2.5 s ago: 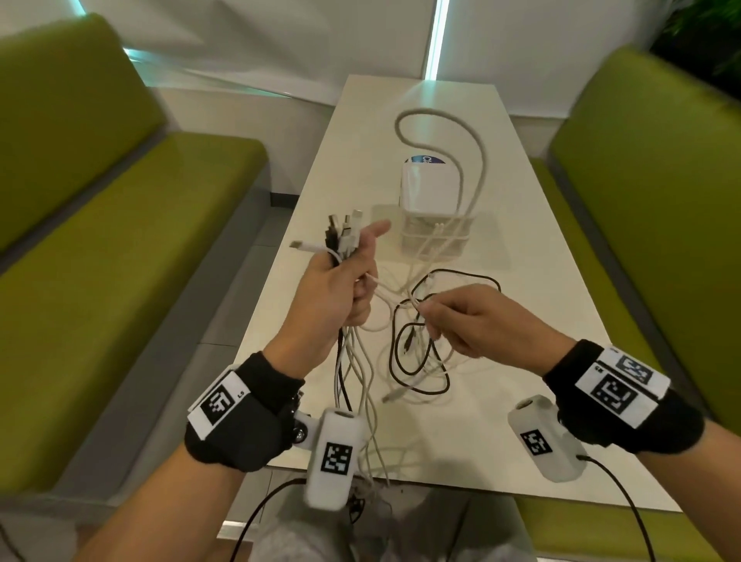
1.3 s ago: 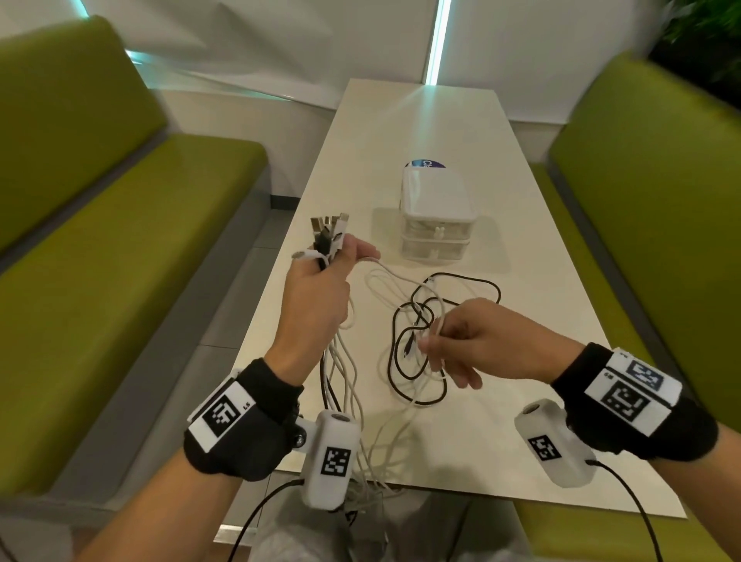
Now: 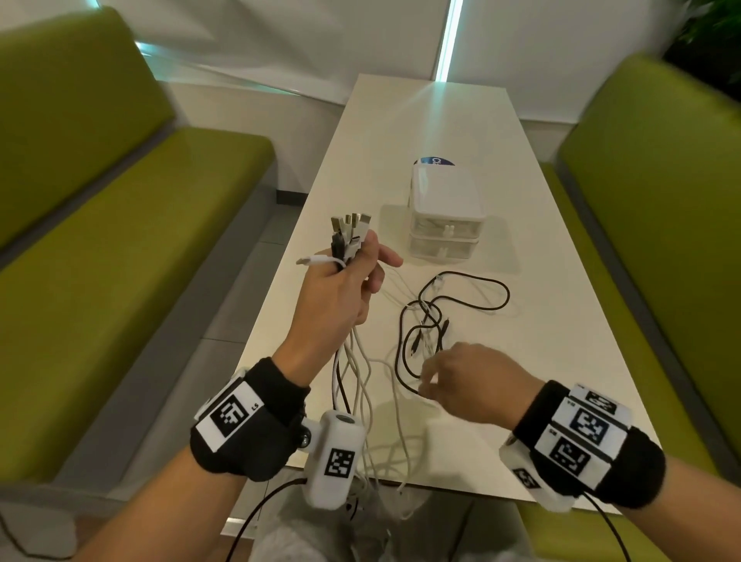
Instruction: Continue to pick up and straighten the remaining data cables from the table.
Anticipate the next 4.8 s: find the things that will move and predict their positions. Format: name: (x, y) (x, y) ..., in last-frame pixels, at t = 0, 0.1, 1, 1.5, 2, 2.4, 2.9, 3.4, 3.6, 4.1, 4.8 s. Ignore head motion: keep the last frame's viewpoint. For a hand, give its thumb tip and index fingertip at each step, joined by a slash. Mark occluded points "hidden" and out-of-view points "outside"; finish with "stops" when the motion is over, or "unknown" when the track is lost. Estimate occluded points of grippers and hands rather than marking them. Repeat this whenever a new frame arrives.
bundle of white and black data cables: (348, 241) (348, 241) (373, 263) (403, 244) (183, 160) (371, 228) (373, 221) (348, 225) (336, 224) (332, 228) (322, 232)
black data cable: (431, 319) (431, 319) (430, 321) (485, 328) (434, 289) (468, 264) (432, 279) (417, 290) (415, 298) (396, 297) (422, 260)
thick white data cable: (397, 417) (396, 414) (394, 417) (417, 421) hidden hidden hidden hidden hidden hidden hidden
thin white data cable: (428, 311) (428, 311) (428, 311) (428, 311) (428, 311) (428, 311) (428, 311) (428, 311) (428, 311) (409, 374) (450, 237)
left hand: (368, 233)/(396, 266) (370, 234)/(398, 270) (395, 252)/(422, 289) (436, 238)/(440, 285) (222, 111)/(271, 167) (396, 207)/(395, 266) (399, 203)/(412, 230) (364, 213)/(376, 242) (355, 211)/(369, 242) (354, 214)/(367, 241) (342, 214)/(355, 248)
right hand: (419, 384)/(424, 384) (443, 353)/(444, 358) (461, 310)/(460, 306) (433, 253)/(436, 247) (430, 313)/(454, 341) (445, 219)/(441, 244) (428, 194)/(440, 203) (431, 307)/(451, 258) (424, 378)/(455, 388) (401, 419)/(422, 411) (485, 267)/(484, 267)

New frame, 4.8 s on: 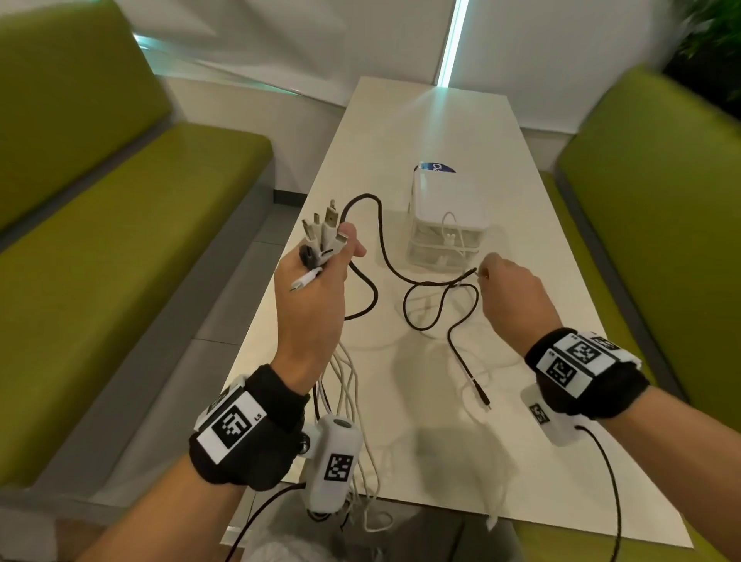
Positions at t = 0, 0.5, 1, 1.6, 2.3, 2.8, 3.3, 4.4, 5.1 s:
bundle of white and black data cables: (323, 242) (318, 285) (360, 267) (407, 257) (371, 264) (384, 275) (356, 274) (409, 321) (395, 279)
black data cable: (434, 285) (424, 294) (439, 218) (445, 276) (393, 310) (460, 300) (465, 356) (487, 470) outside
thin white data cable: (454, 249) (442, 286) (455, 304) (412, 332) stops
left hand: (345, 225)/(356, 260) (352, 293)/(351, 336) (385, 263)/(393, 280) (416, 258)/(419, 273) (383, 261)/(391, 271) (402, 272)/(426, 288) (386, 259)/(410, 255) (425, 329)/(428, 366) (425, 275)/(406, 339)
right hand: (487, 279)/(485, 279) (441, 279)/(463, 256) (447, 187)/(443, 155) (463, 227)/(451, 178) (414, 276)/(420, 286) (485, 195)/(471, 181) (459, 272)/(442, 277) (462, 366)/(432, 369) (436, 443)/(421, 415)

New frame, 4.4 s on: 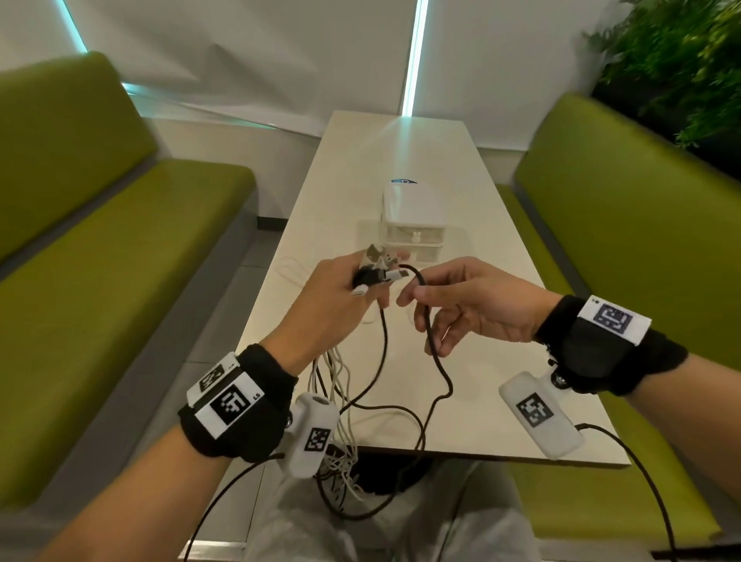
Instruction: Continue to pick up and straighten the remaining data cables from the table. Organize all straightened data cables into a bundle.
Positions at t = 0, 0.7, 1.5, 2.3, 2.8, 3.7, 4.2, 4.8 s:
bundle of white and black data cables: (376, 271) (362, 233) (355, 232) (382, 267) (355, 265) (362, 268) (354, 276) (364, 322)
black data cable: (440, 371) (366, 443) hidden hidden hidden hidden hidden hidden
thin white data cable: (373, 319) (373, 319) (402, 291) (308, 290) (314, 330) hidden hidden hidden
left hand: (390, 279)/(392, 300) (383, 231)/(373, 274) (381, 225)/(385, 244) (395, 263)/(397, 295) (384, 222)/(383, 248) (370, 192)/(384, 198) (376, 241)/(376, 249) (388, 242)/(363, 253)
right hand: (415, 296)/(397, 306) (406, 367)/(394, 354) (443, 316)/(446, 317) (400, 234)/(370, 237) (339, 289)/(343, 307) (337, 284)/(353, 311) (331, 294)/(349, 318) (328, 288)/(344, 282)

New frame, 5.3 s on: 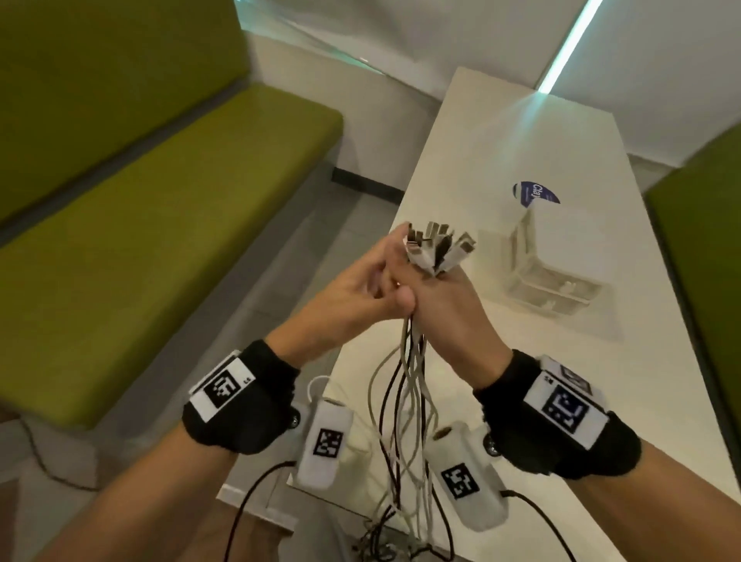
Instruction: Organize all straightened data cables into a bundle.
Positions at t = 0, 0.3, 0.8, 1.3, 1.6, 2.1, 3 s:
bundle of white and black data cables: (431, 257) (351, 184) (300, 102) (282, 158) (325, 205) (336, 214) (360, 268)
left hand: (426, 288)/(419, 236) (324, 223)/(353, 230) (287, 157)/(253, 217) (304, 193)/(301, 157) (344, 236)/(314, 239) (355, 268)/(323, 280) (271, 352)/(299, 326)
right hand: (385, 233)/(377, 259) (283, 145)/(296, 220) (248, 61)/(245, 178) (277, 45)/(276, 128) (333, 84)/(342, 147) (357, 71)/(379, 136) (364, 37)/(427, 99)

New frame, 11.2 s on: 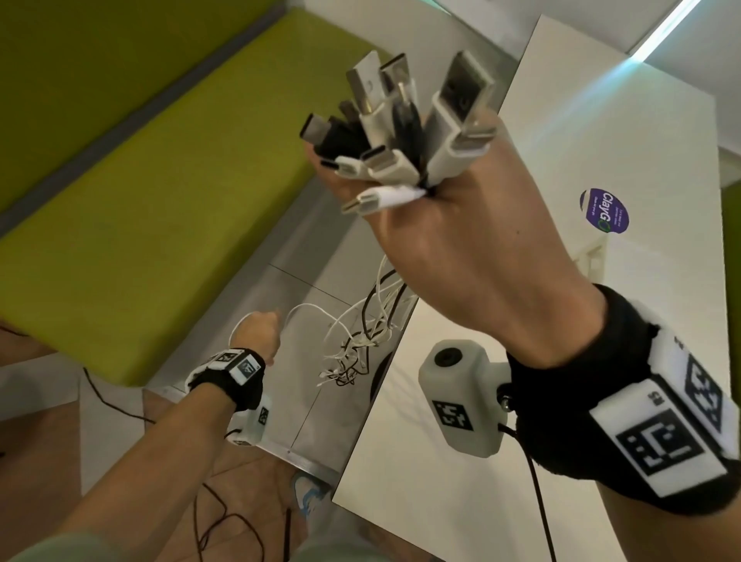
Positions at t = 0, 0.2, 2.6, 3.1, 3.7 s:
bundle of white and black data cables: hidden (409, 150) (579, 142) (534, 212) (634, 410)
left hand: (270, 348)/(271, 328) (277, 317)/(279, 323) (393, 366)/(406, 232) (500, 300)/(436, 328) (529, 385)/(488, 391)

